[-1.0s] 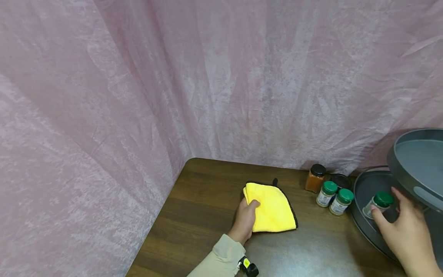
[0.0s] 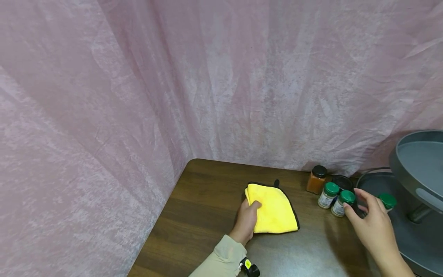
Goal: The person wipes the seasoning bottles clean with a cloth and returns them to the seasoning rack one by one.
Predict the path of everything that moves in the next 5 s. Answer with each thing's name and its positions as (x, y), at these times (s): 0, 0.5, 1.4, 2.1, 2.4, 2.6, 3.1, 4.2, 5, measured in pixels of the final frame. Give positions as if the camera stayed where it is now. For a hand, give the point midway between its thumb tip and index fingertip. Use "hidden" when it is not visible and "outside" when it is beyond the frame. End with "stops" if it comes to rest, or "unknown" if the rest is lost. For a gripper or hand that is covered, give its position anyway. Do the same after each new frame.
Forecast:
yellow cloth: (272, 209) (272, 209) (272, 209) (270, 204) (272, 202) (277, 203) (279, 204) (284, 206) (286, 208)
green-capped seasoning bottle: (343, 203) (343, 203) (343, 203) (340, 198) (327, 197) (317, 200) (301, 209) (306, 211) (302, 218)
left hand: (259, 200) (259, 200) (259, 200) (260, 195) (262, 192) (265, 193) (274, 196) (285, 210) (286, 209)
right hand: (347, 195) (343, 195) (345, 198) (339, 190) (325, 187) (313, 190) (291, 202) (295, 207) (290, 216)

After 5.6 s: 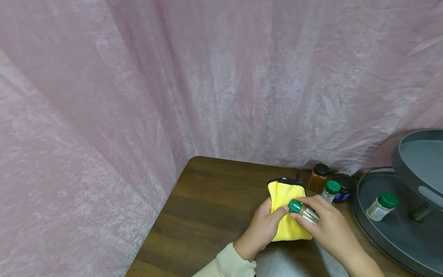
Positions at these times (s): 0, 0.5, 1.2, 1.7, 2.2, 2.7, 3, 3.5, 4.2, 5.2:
yellow cloth: (287, 209) (289, 210) (286, 205) (287, 207) (285, 204) (286, 204) (283, 203) (283, 203) (288, 205) (280, 199)
green-capped seasoning bottle: (305, 212) (308, 207) (303, 215) (303, 210) (307, 207) (304, 212) (301, 210) (301, 210) (306, 205) (293, 205)
left hand: (287, 203) (286, 206) (289, 204) (287, 200) (286, 207) (288, 205) (282, 196) (285, 200) (292, 211) (287, 200)
right hand: (291, 208) (296, 201) (290, 211) (290, 206) (294, 202) (290, 206) (290, 205) (293, 199) (305, 191) (292, 197)

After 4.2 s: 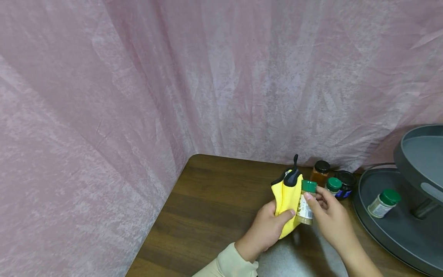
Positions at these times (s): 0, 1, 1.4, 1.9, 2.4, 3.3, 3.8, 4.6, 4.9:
yellow cloth: (288, 202) (281, 197) (288, 199) (279, 197) (279, 199) (277, 198) (278, 198) (278, 199) (274, 195)
green-capped seasoning bottle: (307, 202) (293, 203) (303, 196) (292, 200) (291, 199) (290, 199) (292, 197) (292, 198) (287, 201)
left hand: (293, 209) (288, 198) (294, 202) (286, 197) (286, 197) (284, 195) (285, 197) (285, 196) (281, 192)
right hand: (305, 189) (293, 195) (300, 188) (291, 193) (291, 192) (288, 194) (292, 194) (290, 194) (287, 194)

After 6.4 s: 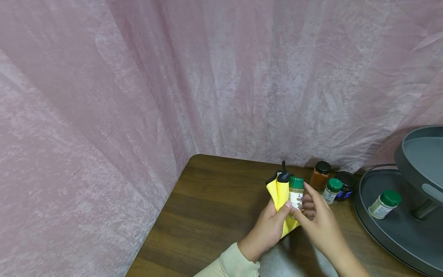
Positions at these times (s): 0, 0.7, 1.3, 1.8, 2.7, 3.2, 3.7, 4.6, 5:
left hand: (288, 199) (282, 193) (290, 200) (283, 194) (284, 195) (282, 193) (287, 197) (289, 200) (289, 200)

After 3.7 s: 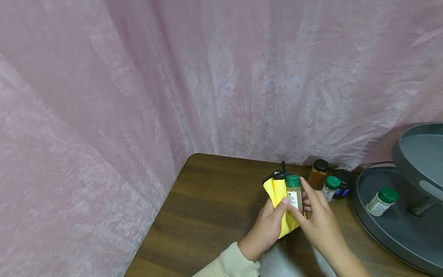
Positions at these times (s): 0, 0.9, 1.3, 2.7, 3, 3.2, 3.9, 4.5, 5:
yellow cloth: (280, 202) (282, 201) (283, 202) (282, 202) (288, 208) (288, 208) (283, 203) (287, 209) (280, 201)
green-capped seasoning bottle: (294, 195) (296, 197) (297, 197) (306, 194) (310, 191) (306, 193) (310, 192) (302, 194) (302, 195)
left hand: (286, 195) (288, 198) (288, 199) (274, 186) (279, 191) (280, 191) (275, 187) (281, 192) (272, 185)
right hand: (291, 192) (294, 194) (294, 194) (298, 190) (303, 188) (299, 190) (303, 189) (297, 191) (295, 192)

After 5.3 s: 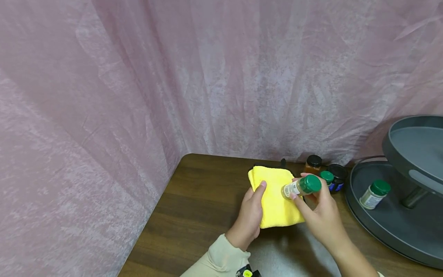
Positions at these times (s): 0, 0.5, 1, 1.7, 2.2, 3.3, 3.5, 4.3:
yellow cloth: (275, 197) (283, 206) (279, 204) (279, 201) (282, 204) (275, 198) (278, 200) (281, 205)
left hand: (267, 182) (277, 190) (273, 186) (271, 185) (273, 187) (268, 183) (269, 185) (274, 188)

